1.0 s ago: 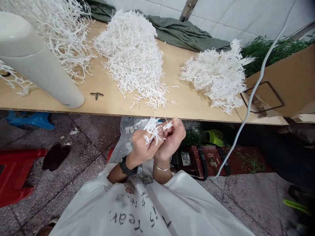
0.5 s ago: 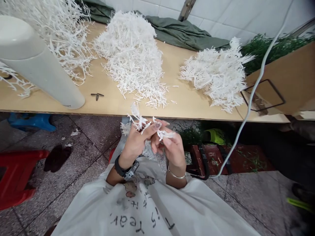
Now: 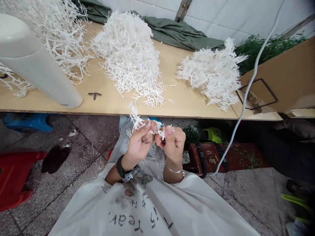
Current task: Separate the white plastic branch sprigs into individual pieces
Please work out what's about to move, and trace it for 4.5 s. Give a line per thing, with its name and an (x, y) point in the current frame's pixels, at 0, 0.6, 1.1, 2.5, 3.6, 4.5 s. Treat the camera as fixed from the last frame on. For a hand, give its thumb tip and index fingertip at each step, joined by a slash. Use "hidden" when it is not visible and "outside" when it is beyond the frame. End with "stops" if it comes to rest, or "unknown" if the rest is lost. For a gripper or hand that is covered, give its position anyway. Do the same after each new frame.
white plastic branch sprig: (139, 123) (117, 124) (121, 122) (142, 121) (131, 117) (126, 128)
left hand: (151, 121)/(151, 133) (121, 120)/(128, 135) (138, 116)/(140, 126) (151, 140)/(144, 138) (133, 116)/(141, 128) (118, 120)/(133, 135)
right hand: (165, 127)/(160, 148) (211, 107)/(192, 110) (150, 135)/(147, 139) (140, 136)/(148, 128) (157, 86)/(157, 88) (160, 89)/(161, 90)

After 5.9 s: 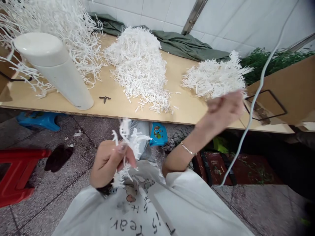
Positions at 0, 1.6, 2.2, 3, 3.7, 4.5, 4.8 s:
white plastic branch sprig: hidden (142, 148) (151, 132) (142, 133) (153, 137) (167, 139) (163, 143)
right hand: (224, 89)/(216, 98) (230, 82)/(213, 100) (170, 93)/(149, 105) (158, 102)/(154, 96) (168, 134)/(171, 130) (193, 130)/(174, 138) (168, 141)/(170, 135)

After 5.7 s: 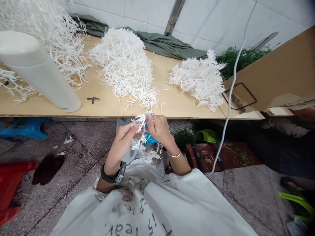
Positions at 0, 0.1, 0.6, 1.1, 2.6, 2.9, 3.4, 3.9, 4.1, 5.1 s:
white plastic branch sprig: (143, 136) (143, 135) (146, 137) (149, 143) (140, 146) (135, 155) (141, 136) (147, 138) (145, 136) (132, 135)
left hand: (140, 123)/(144, 127) (139, 121)/(144, 125) (152, 125)/(147, 128) (150, 123)/(148, 133) (142, 121)/(145, 133) (124, 122)/(134, 136) (123, 117)/(140, 126) (143, 118)/(150, 127) (141, 121)/(148, 125) (122, 122)/(131, 131)
right hand: (146, 116)/(144, 122) (148, 114)/(148, 124) (150, 116)/(155, 129) (149, 116)/(154, 128) (145, 121)/(148, 129) (212, 74)/(197, 79) (140, 123)/(148, 130) (159, 95)/(152, 115) (158, 93)/(151, 114) (144, 111)/(146, 126)

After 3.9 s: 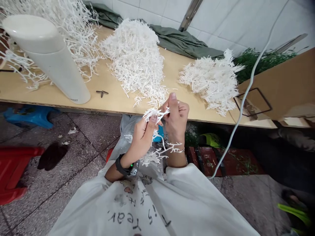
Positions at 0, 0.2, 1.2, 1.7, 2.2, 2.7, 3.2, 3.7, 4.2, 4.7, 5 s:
white plastic branch sprig: (157, 136) (155, 135) (142, 132) (145, 143) (117, 157) (129, 128) (142, 124) (145, 132) (152, 143) (145, 133) (144, 128)
small white plastic twig piece: hidden hidden hidden hidden (296, 72) (182, 99) (180, 94) hidden hidden hidden hidden
left hand: (155, 116)/(160, 126) (153, 119)/(158, 124) (133, 118)/(141, 128) (130, 130)/(144, 137) (79, 132)/(106, 148) (90, 117)/(126, 121) (139, 120)/(133, 112) (148, 121)/(142, 126) (154, 120)/(148, 136) (138, 116)/(139, 128) (135, 113)/(136, 127)
right hand: (175, 94)/(163, 114) (175, 92)/(162, 112) (158, 109)/(157, 124) (164, 107)/(165, 119) (266, 76)/(246, 83) (191, 85)/(182, 98) (173, 93)/(175, 91) (149, 116)/(149, 121) (175, 103)/(169, 124) (168, 82)/(163, 90) (159, 88)/(161, 82)

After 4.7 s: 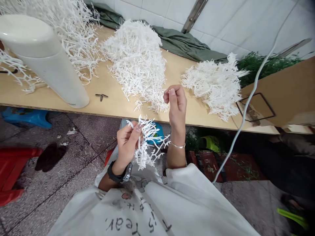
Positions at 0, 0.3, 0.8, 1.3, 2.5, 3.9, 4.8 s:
white plastic branch sprig: (147, 142) (145, 137) (149, 145) (149, 166) (139, 170) (138, 134) (135, 146)
left hand: (139, 124)/(140, 136) (137, 121)/(137, 135) (149, 127)/(140, 143) (149, 131)/(137, 149) (141, 138)/(133, 151) (131, 120)/(132, 125) (124, 117)/(125, 127)
right hand: (172, 89)/(167, 96) (162, 93)/(164, 87) (160, 125)/(159, 142) (180, 119)/(164, 142) (201, 118)/(183, 136) (158, 99)/(153, 106) (167, 93)/(168, 92)

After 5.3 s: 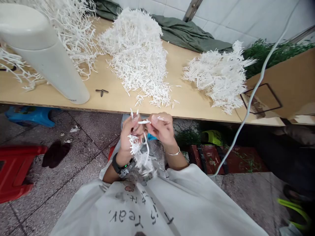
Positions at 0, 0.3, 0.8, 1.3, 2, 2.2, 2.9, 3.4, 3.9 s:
white plastic branch sprig: (141, 144) (138, 150) (145, 118) (149, 129) (155, 135) (152, 152) (150, 145) (145, 137) (146, 143)
left hand: (139, 115)/(134, 128) (131, 108)/(133, 124) (140, 119)/(137, 113) (149, 126)/(148, 127) (153, 127)/(153, 136) (161, 147)/(152, 153) (146, 137)/(147, 147) (146, 127)/(145, 135) (148, 135)/(145, 144)
right hand: (152, 118)/(152, 134) (204, 91)/(192, 94) (156, 129)/(155, 115) (156, 126)/(151, 121) (159, 129)/(159, 138) (162, 138)/(166, 150) (188, 94)/(190, 105) (155, 130)/(152, 137) (155, 135)/(164, 148)

